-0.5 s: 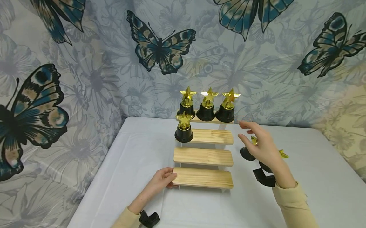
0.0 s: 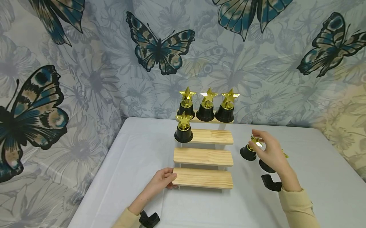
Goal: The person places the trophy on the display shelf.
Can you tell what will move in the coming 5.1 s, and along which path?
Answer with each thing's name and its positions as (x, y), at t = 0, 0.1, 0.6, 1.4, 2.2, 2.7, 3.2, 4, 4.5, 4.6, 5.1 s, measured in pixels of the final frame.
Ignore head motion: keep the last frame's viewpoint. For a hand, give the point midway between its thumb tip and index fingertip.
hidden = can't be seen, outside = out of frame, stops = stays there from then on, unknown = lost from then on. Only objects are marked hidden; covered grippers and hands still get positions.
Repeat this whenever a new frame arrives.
gold star trophy with black base: (250, 149) (250, 149) (250, 149) (251, 149) (250, 148) (251, 142) (255, 137) (226, 134) (210, 132) (209, 131) (206, 130)
right hand: (256, 138) (258, 138) (260, 138) (258, 140) (258, 139) (260, 134) (268, 131) (239, 127) (219, 123) (217, 123) (212, 121)

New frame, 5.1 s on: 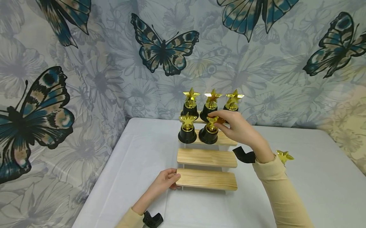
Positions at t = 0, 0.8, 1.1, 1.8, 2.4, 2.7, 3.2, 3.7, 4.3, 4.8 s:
right hand: (216, 122) (210, 120) (210, 119) (217, 115) (246, 118) (263, 127) (285, 141) (292, 151) (289, 155) (288, 156)

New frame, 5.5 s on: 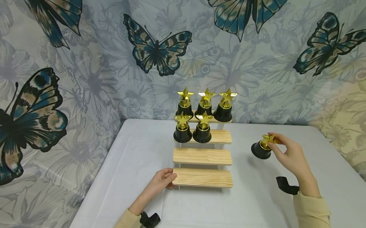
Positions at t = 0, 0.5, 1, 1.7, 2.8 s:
gold star trophy with black base: (264, 147) (254, 135) (239, 130) (226, 130) (223, 131)
right hand: (274, 140) (266, 127) (251, 122) (235, 122) (231, 119)

